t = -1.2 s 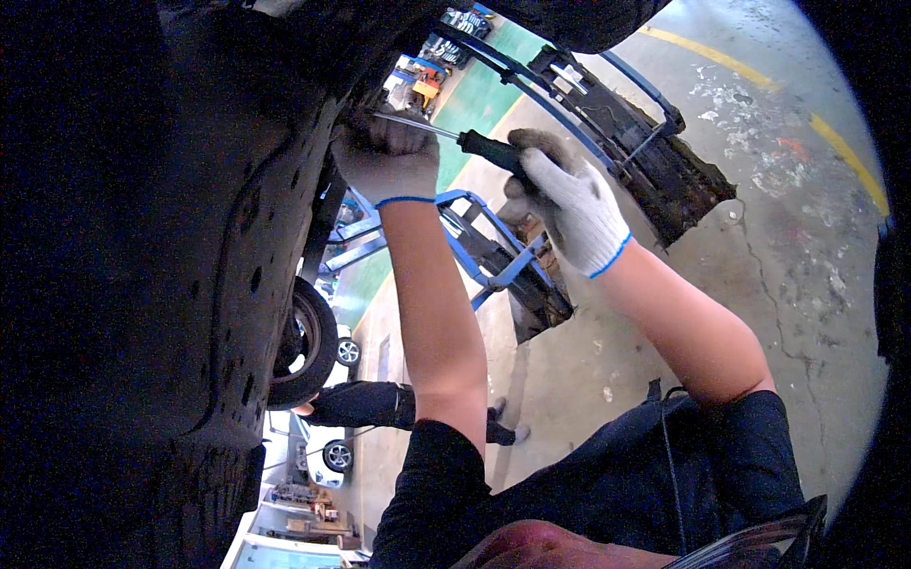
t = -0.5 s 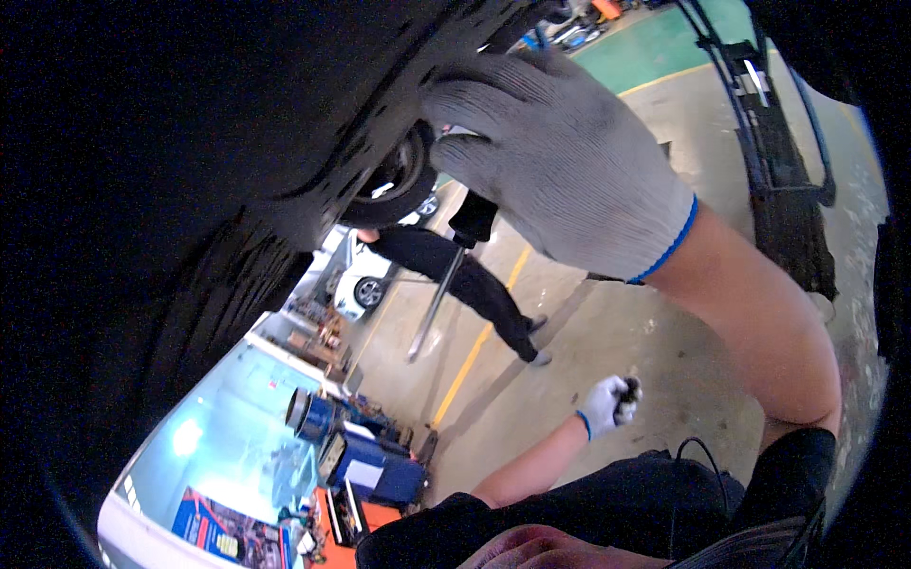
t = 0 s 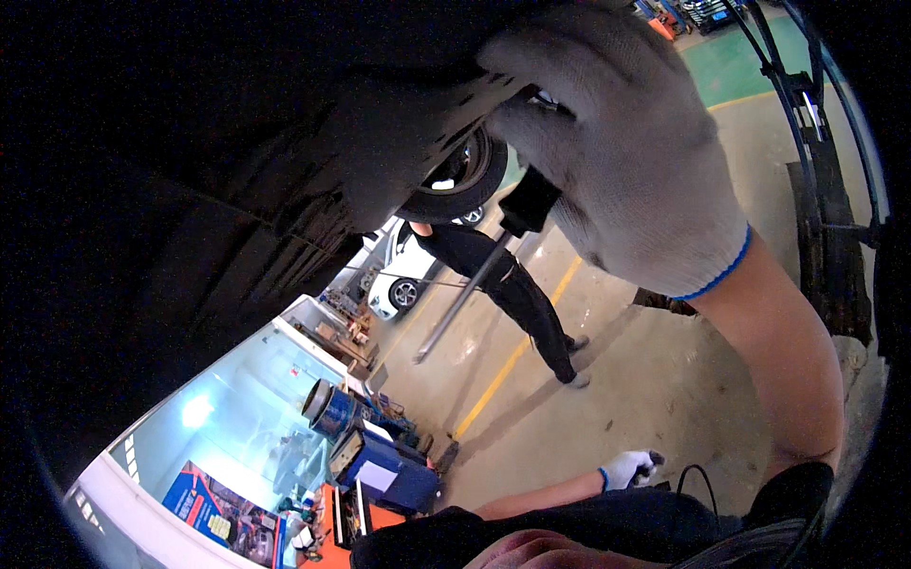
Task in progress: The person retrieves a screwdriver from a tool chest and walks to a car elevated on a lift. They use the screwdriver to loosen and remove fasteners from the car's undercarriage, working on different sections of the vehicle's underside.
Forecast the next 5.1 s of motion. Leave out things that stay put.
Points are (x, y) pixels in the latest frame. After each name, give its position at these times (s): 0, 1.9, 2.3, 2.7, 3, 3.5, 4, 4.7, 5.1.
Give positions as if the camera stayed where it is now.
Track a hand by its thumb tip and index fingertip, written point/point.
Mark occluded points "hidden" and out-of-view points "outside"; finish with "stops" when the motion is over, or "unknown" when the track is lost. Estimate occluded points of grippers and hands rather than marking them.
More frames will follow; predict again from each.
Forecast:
dark green-handled screwdriver: (520, 216) (702, 516) outside hidden hidden hidden hidden hidden hidden
left hand: (650, 463)/(663, 459) (612, 503)/(622, 502) outside unknown
right hand: (538, 149)/(521, 98) (696, 534)/(700, 533) outside unknown

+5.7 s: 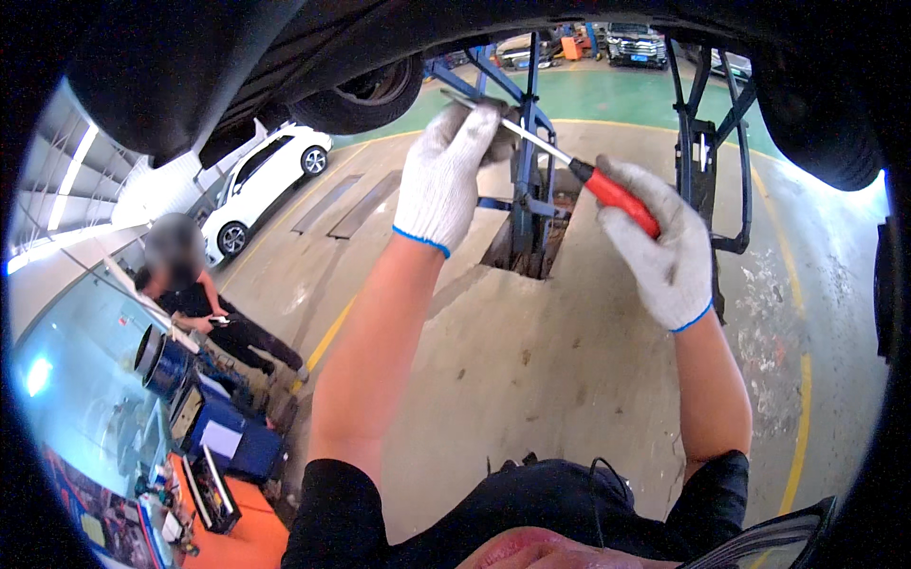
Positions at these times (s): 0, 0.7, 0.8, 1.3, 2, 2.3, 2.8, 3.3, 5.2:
red-handled screwdriver: (581, 171) (576, 79) (591, 80) (566, 74) (635, 114) (565, 66) (541, 53) (530, 56) (482, 37)
left hand: (491, 110)/(501, 112) (463, 24)/(483, 16) (477, 24)/(495, 12) (465, 28)/(483, 12) (519, 37)/(534, 22) (453, 25)/(469, 9) (452, 22)/(475, 2) (454, 24)/(479, 5) (435, 24)/(448, 9)
right hand: (614, 215)/(615, 176) (585, 126)/(572, 78) (605, 134)/(585, 82) (570, 132)/(536, 79) (642, 176)/(621, 114) (584, 124)/(544, 69) (555, 121)/(503, 63) (550, 119)/(509, 53) (456, 108)/(451, 25)

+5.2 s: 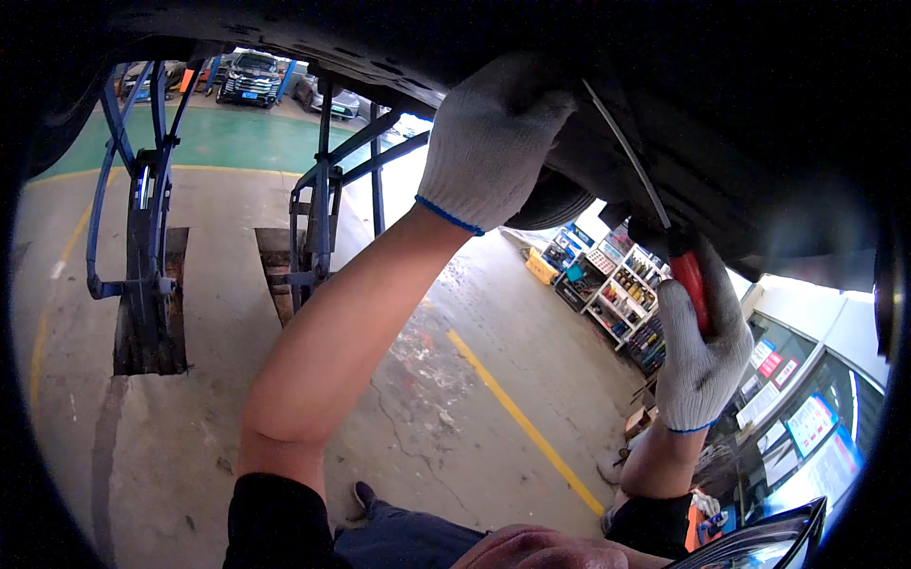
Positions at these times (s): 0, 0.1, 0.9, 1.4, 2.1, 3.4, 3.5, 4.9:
red-handled screwdriver: (673, 239) (675, 238) (698, 247) (719, 233) (700, 271) (648, 263) (642, 262) (619, 295)
left hand: (561, 100)/(561, 90) (561, 99)/(561, 91) (623, 115)/(639, 153) (633, 118)/(652, 136) (637, 134)/(638, 159) (612, 129)/(611, 152) (613, 131)/(612, 149) (522, 104)/(528, 89)
right hand: (669, 288)/(700, 248) (672, 290)/(703, 249) (708, 318)/(714, 230) (724, 296)/(721, 202) (691, 337)/(715, 258) (651, 319)/(672, 259) (640, 319)/(665, 258) (599, 325)/(627, 289)

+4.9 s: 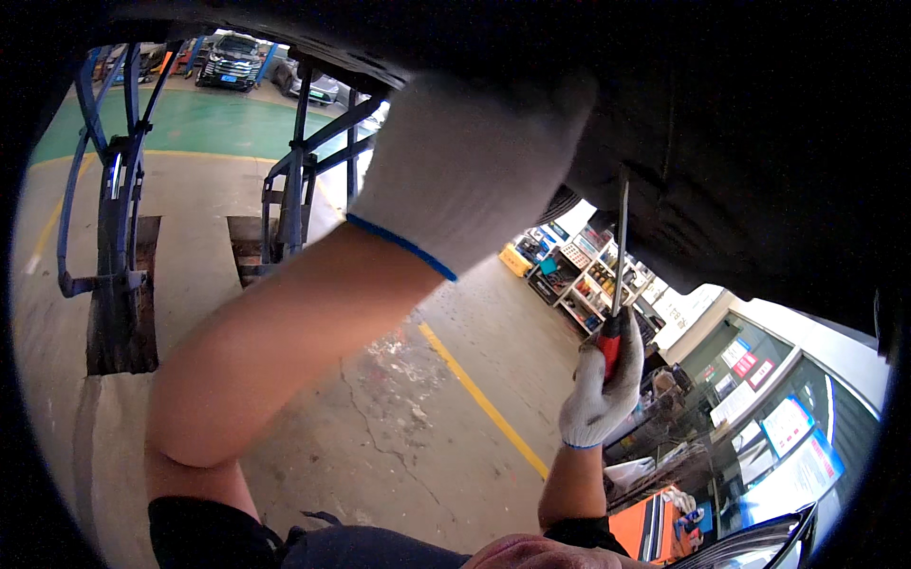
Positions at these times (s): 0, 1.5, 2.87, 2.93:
red-handled screwdriver: (613, 321) (217, 238) (192, 74) (192, 74)
left hand: (542, 123)/(551, 106) (167, 278)/(159, 273) (287, 38)/(303, 28) (290, 39)/(306, 30)
right hand: (592, 351)/(622, 315) (231, 249)/(219, 238) (189, 98)/(190, 72) (187, 97)/(189, 70)

